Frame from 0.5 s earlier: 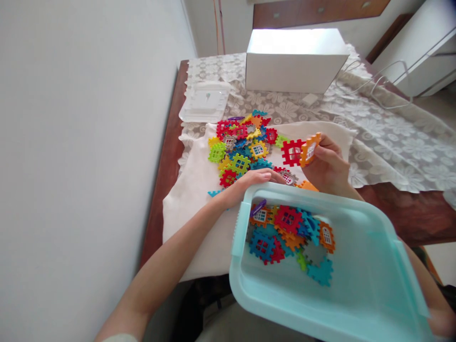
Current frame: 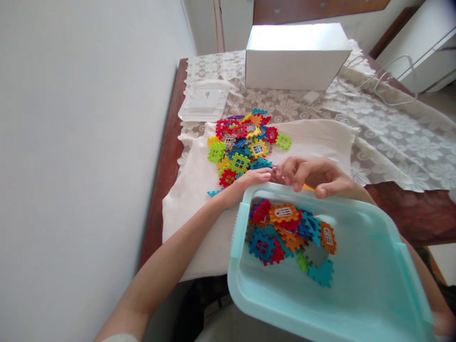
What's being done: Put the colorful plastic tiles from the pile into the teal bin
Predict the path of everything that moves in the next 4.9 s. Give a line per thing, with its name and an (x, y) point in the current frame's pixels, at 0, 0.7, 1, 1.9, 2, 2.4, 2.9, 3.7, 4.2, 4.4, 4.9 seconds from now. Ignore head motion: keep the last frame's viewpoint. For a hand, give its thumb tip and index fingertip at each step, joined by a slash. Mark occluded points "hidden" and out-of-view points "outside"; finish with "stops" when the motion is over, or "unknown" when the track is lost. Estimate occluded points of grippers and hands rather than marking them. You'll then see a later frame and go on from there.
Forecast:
red and gray window tile pair: (282, 174) (281, 171) (282, 168) (289, 178) (290, 179) hidden hidden (285, 162) (322, 167) (320, 206) (308, 227)
yellow tile with white window: (259, 149) (259, 149) (263, 151) (265, 156) stops
right hand: (318, 197)/(299, 192) (268, 177)/(265, 169) (267, 175)/(263, 161) (273, 167)/(274, 163) (273, 166)/(275, 162) (270, 170)/(272, 163) (269, 171)/(267, 167) (281, 155)/(281, 154) (321, 156)/(319, 154) (313, 187)/(305, 188) (277, 160)/(275, 154)

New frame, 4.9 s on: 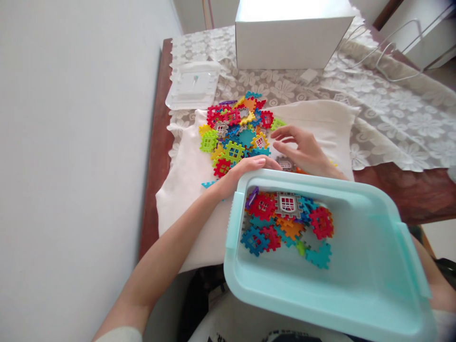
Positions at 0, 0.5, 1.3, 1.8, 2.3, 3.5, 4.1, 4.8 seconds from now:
teal and blue tile pair: (257, 152) (256, 153) (254, 152) (259, 155) (264, 149) (304, 184) (275, 205) (275, 205)
right hand: (272, 146)/(271, 140) (263, 166)/(259, 151) (262, 170)/(256, 153) (262, 168)/(259, 159) (267, 155)/(266, 143) (315, 166)/(306, 161) (264, 159)/(259, 140) (262, 162)/(255, 143)

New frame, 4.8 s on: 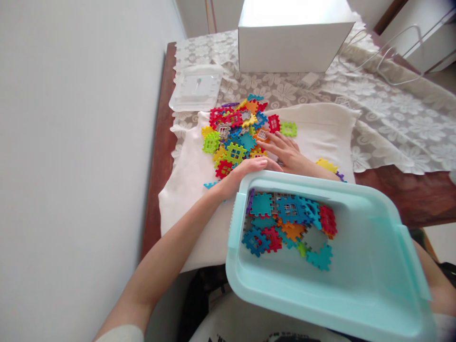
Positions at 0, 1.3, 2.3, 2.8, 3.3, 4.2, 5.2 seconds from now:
teal plastic bin: (326, 255) (324, 254) (328, 252) (280, 212) (300, 214) (310, 235) (309, 241)
left hand: (270, 162)/(282, 176) (269, 162)/(283, 175) (262, 171)/(253, 168) (238, 143)/(226, 140) (249, 150)/(236, 145) (249, 161)/(252, 167) (249, 162)/(256, 165)
right hand: (263, 163)/(256, 145) (262, 171)/(251, 160) (263, 162)/(260, 162) (274, 151)/(277, 149) unknown

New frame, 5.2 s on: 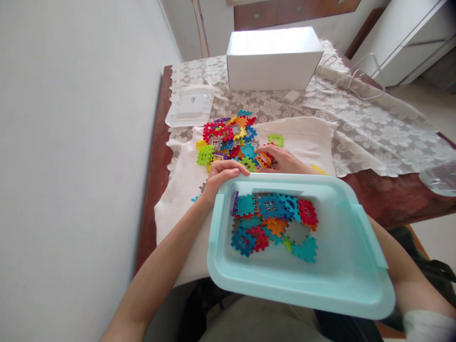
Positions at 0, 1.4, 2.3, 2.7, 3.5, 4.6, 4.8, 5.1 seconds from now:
pair of orange tiles: (264, 160) (273, 157) (296, 232) stops
yellow tile with white window: (262, 163) (262, 163) (262, 163) (264, 163) (265, 156) (271, 251) stops
right hand: (259, 171)/(254, 155) (269, 155)/(271, 156) (299, 155)/(270, 148) (259, 171)/(255, 162) (261, 162)/(262, 154) (272, 155)/(267, 147) (257, 170)/(254, 147) (258, 174)/(254, 164)

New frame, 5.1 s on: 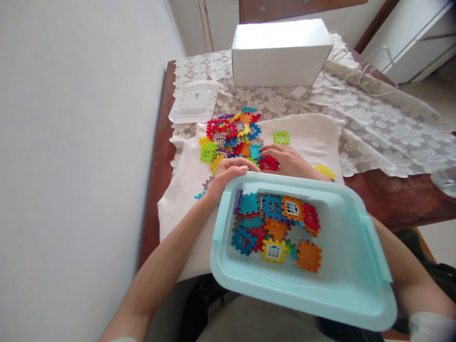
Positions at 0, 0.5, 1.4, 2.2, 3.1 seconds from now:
stack of teal, red and gray tiles: (264, 159) (266, 161) (270, 163) (275, 164) (280, 163)
right hand: (262, 171)/(258, 161) (262, 169)/(267, 166) (262, 169)/(259, 163) (265, 166)/(259, 163) (265, 162)/(275, 169)

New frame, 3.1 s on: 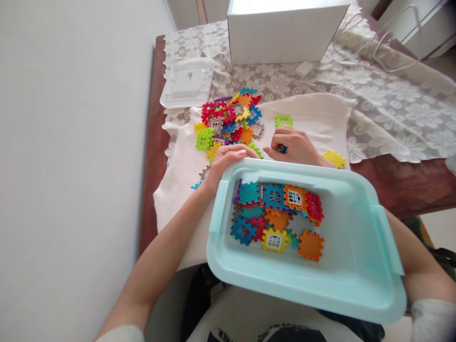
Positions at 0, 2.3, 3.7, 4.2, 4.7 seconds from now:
teal plastic bin: (303, 237) (301, 242) (275, 219) (277, 219) (279, 221)
stack of teal, red and gray tiles: (281, 149) (380, 206) (282, 192) stops
lime green window tile: (284, 122) (284, 122) (284, 122) (281, 132) (285, 138)
left hand: (247, 154)/(257, 162) (248, 154)/(231, 169) (233, 145)/(223, 157) (234, 144)/(216, 155) (235, 145)/(217, 155)
right hand: (264, 149)/(276, 156) outside/(416, 208) (271, 138)/(268, 130) (273, 144)/(271, 131) (271, 145)/(270, 142)

